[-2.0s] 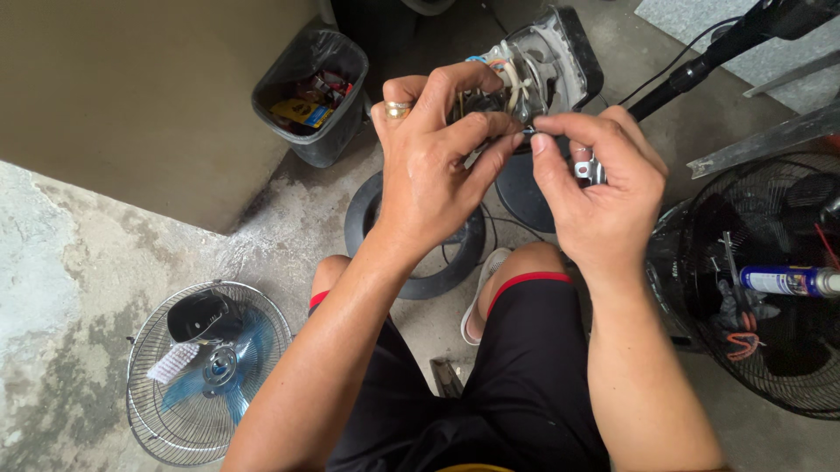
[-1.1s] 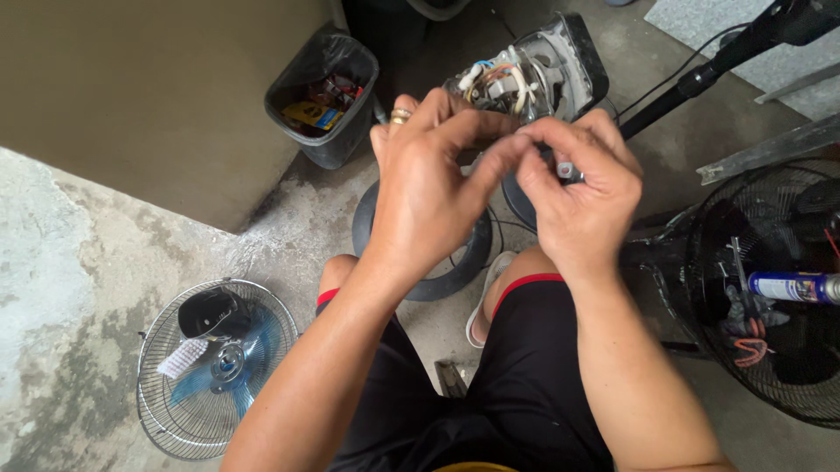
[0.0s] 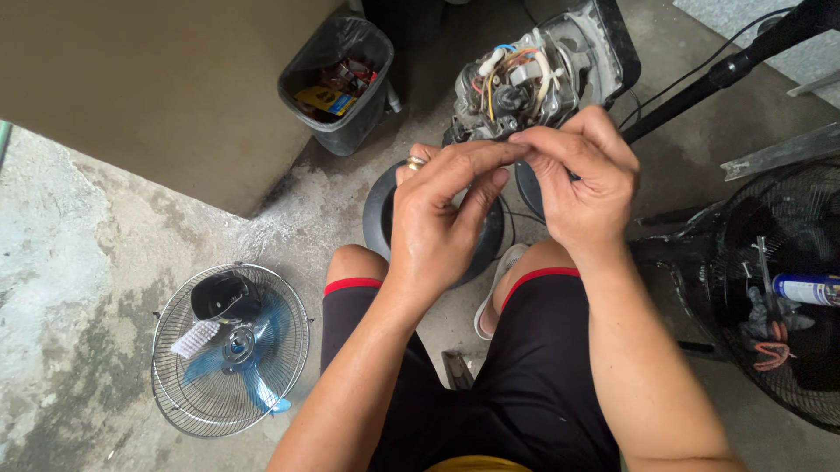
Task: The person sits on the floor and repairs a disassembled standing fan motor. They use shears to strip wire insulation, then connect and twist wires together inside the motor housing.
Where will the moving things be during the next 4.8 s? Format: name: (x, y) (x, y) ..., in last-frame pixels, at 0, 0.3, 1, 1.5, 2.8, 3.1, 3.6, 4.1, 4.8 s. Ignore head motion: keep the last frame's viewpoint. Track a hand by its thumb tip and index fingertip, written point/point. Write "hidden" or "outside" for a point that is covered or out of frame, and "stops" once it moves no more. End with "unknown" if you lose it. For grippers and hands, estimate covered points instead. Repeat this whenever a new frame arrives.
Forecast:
small black capacitor with wire leads: (572, 174) hidden hidden hidden (554, 190) (557, 189) (555, 188) (585, 161) (573, 160)
left hand: (507, 174)/(514, 153) (504, 175)/(495, 168) (500, 185)/(499, 175) (505, 184)/(499, 170) (493, 170)/(495, 173) (486, 180)/(485, 161) (495, 165)/(491, 152) (510, 159)/(522, 129) (550, 120)/(557, 97)
right hand: (518, 145)/(522, 130) (516, 145)/(515, 137) (518, 154)/(513, 147) (517, 150)/(518, 146) (518, 147)/(520, 143) (523, 146)/(524, 141) (522, 145)/(524, 140) (539, 141)/(547, 141) (584, 143)/(609, 113)

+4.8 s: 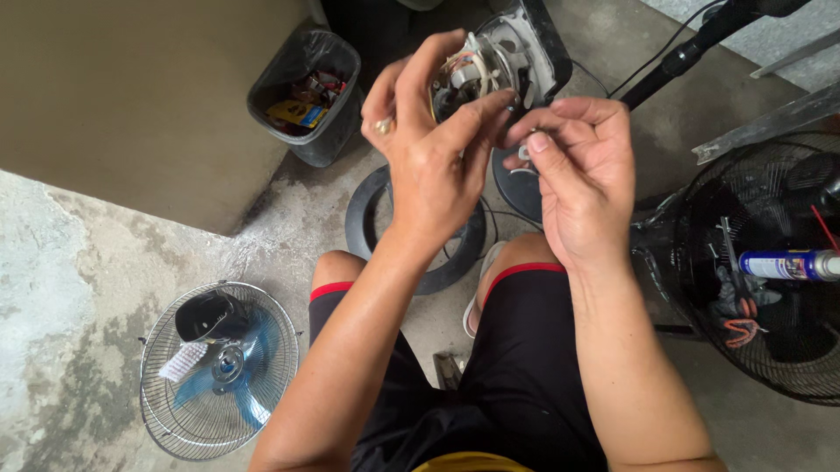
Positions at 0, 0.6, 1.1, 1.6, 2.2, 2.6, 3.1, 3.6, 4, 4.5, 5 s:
small black capacitor with wire leads: (528, 156) (520, 174) (540, 173) (531, 169) (533, 162) (527, 158) (525, 155) (525, 149) stops
left hand: (502, 119)/(504, 97) (509, 136)/(504, 119) (504, 134)/(515, 102) (522, 136)/(531, 120) (526, 136)/(530, 122) (520, 131)/(521, 118) (517, 132)/(516, 118) (511, 124)/(512, 113) stops
right hand: (536, 138)/(557, 108) (532, 151)/(536, 139) (542, 152)/(543, 138) (547, 141)/(548, 132) (541, 133)/(554, 118) (536, 133)/(537, 110) (533, 129)/(530, 118) (531, 130)/(536, 117) (529, 132)/(532, 110) (531, 121)/(542, 116) (523, 128)/(526, 107)

